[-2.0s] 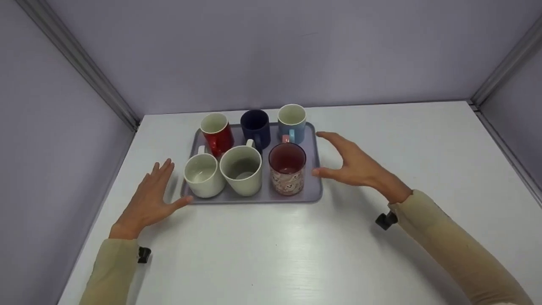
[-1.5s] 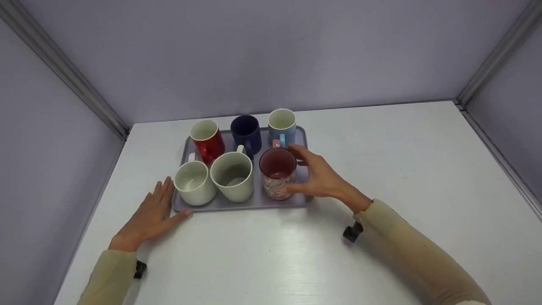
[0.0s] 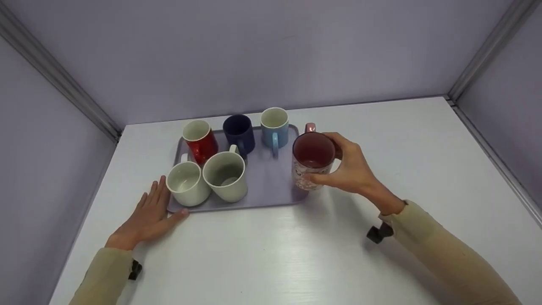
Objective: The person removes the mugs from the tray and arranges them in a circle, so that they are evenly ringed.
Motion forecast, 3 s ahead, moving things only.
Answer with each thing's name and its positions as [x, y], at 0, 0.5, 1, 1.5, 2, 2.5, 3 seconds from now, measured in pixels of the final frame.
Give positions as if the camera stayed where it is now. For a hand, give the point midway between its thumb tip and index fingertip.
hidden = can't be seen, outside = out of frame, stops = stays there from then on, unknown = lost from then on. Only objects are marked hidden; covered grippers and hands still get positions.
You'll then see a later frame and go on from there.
pink patterned mug: [313, 160] [339, 160] [351, 166] [361, 167] stops
right hand: [309, 156] [336, 156] [349, 163] [360, 162] [364, 161] [366, 140] [314, 151]

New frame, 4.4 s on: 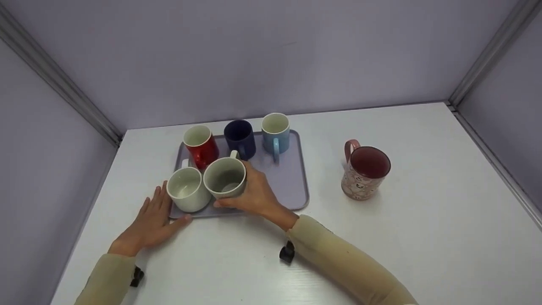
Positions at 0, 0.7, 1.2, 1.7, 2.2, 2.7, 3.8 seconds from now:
tall white mug: [226, 180] [225, 181] [226, 174] [238, 179] [272, 193] [313, 197] [417, 135]
right hand: [224, 181] [224, 182] [226, 174] [236, 182] [269, 195] [308, 198] [415, 135]

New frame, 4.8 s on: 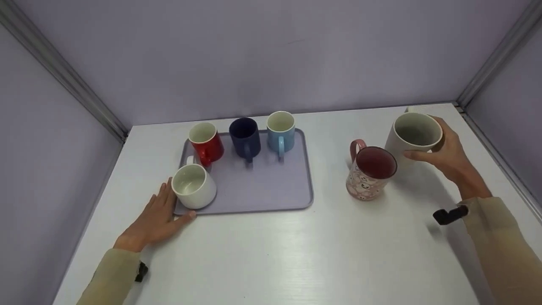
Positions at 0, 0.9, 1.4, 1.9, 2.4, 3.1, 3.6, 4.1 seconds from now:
tall white mug: [413, 139] [405, 149] [405, 150] [403, 151] [400, 150] stops
right hand: [410, 136] [402, 148] [406, 149] [406, 152] [403, 152] [411, 144] [363, 135] [261, 159]

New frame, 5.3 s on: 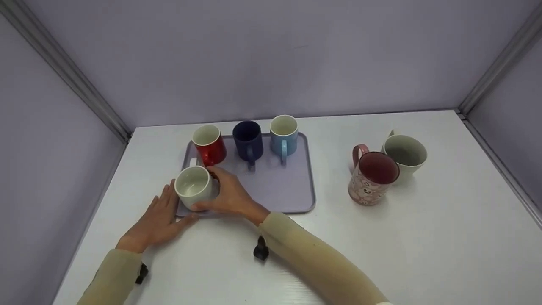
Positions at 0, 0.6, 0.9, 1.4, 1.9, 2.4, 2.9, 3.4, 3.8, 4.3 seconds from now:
short white mug: [196, 187] [195, 187] [195, 186] [202, 177] [218, 176] [248, 192] [288, 213] [325, 226] [359, 237] [393, 239]
right hand: [199, 186] [195, 186] [195, 185] [203, 177] [218, 178] [247, 192] [284, 213] [321, 225] [354, 236] [389, 238]

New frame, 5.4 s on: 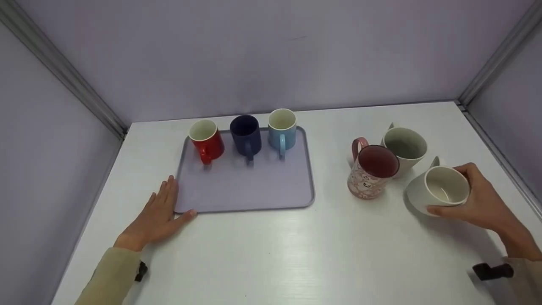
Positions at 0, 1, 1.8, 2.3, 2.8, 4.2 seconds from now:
short white mug: [438, 191] [436, 186] [435, 178] stops
right hand: [437, 191] [437, 184] [436, 180] [435, 177] [438, 175] [304, 131]

